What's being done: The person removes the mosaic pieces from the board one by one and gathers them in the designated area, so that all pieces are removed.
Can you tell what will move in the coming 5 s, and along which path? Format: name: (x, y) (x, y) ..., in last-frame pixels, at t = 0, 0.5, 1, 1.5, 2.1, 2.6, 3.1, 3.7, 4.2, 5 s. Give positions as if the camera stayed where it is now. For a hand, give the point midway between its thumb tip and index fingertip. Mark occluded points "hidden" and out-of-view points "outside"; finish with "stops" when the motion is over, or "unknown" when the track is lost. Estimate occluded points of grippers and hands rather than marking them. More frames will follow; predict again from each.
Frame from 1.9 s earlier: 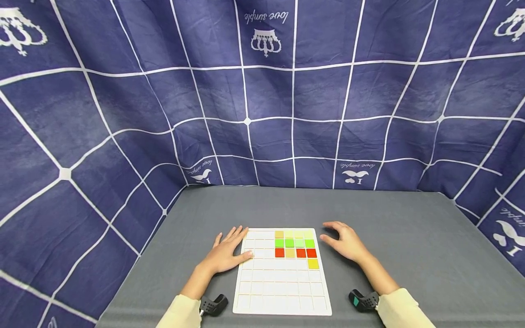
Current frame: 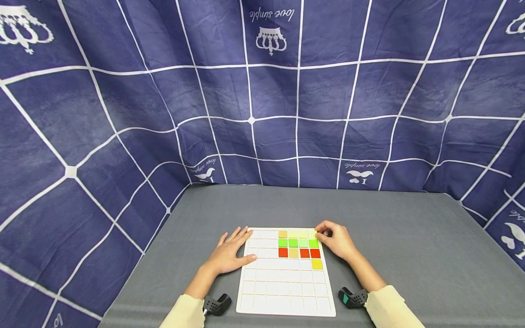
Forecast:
yellow square mosaic tile: (312, 234) (313, 234) (317, 232) (328, 231) (338, 232) stops
right hand: (315, 236) (316, 235) (321, 233) (332, 233) (342, 234) stops

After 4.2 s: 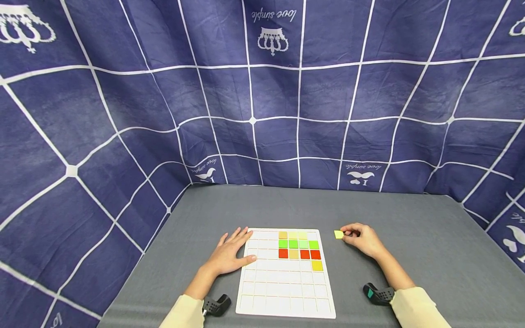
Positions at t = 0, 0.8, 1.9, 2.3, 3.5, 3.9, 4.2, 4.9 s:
right hand: (343, 237) (343, 235) (321, 232) (313, 233) (305, 238) stops

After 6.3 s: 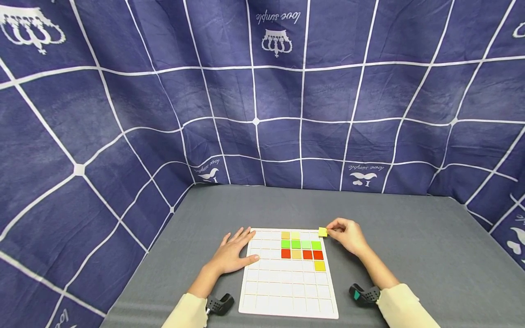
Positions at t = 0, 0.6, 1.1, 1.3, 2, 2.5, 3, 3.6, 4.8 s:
yellow square mosaic tile: (322, 232) (332, 232) (343, 233) (347, 233) (356, 234) stops
right hand: (327, 233) (337, 234) (349, 234) (352, 234) (361, 236) (362, 237) (361, 238) (360, 239) (350, 234)

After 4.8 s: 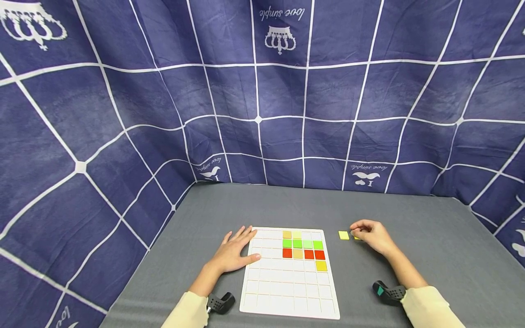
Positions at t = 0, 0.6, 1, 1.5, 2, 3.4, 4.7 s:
right hand: (352, 234) (340, 230) (332, 230) (320, 230) (308, 233) (299, 237) (306, 233)

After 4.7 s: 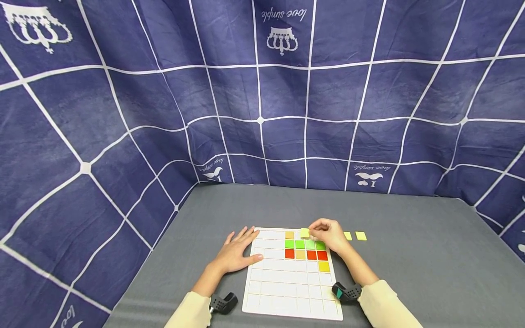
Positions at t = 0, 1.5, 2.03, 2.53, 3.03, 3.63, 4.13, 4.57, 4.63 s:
yellow square mosaic tile: (305, 233) (339, 230) (347, 231) (356, 231) (364, 231) (372, 233) (377, 235) stops
right hand: (309, 234) (344, 231) (353, 232) (362, 232) (371, 232) (379, 234) (383, 236) unknown

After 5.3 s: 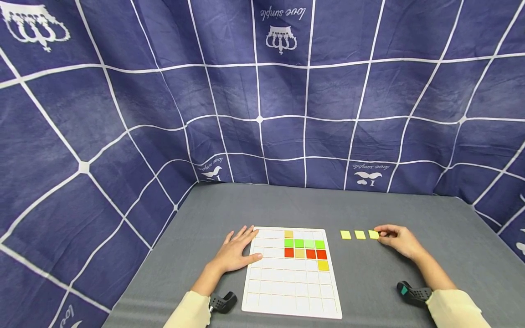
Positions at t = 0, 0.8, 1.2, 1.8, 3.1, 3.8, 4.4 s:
right hand: (378, 239) (378, 235) (370, 231) (337, 227) (289, 235) stops

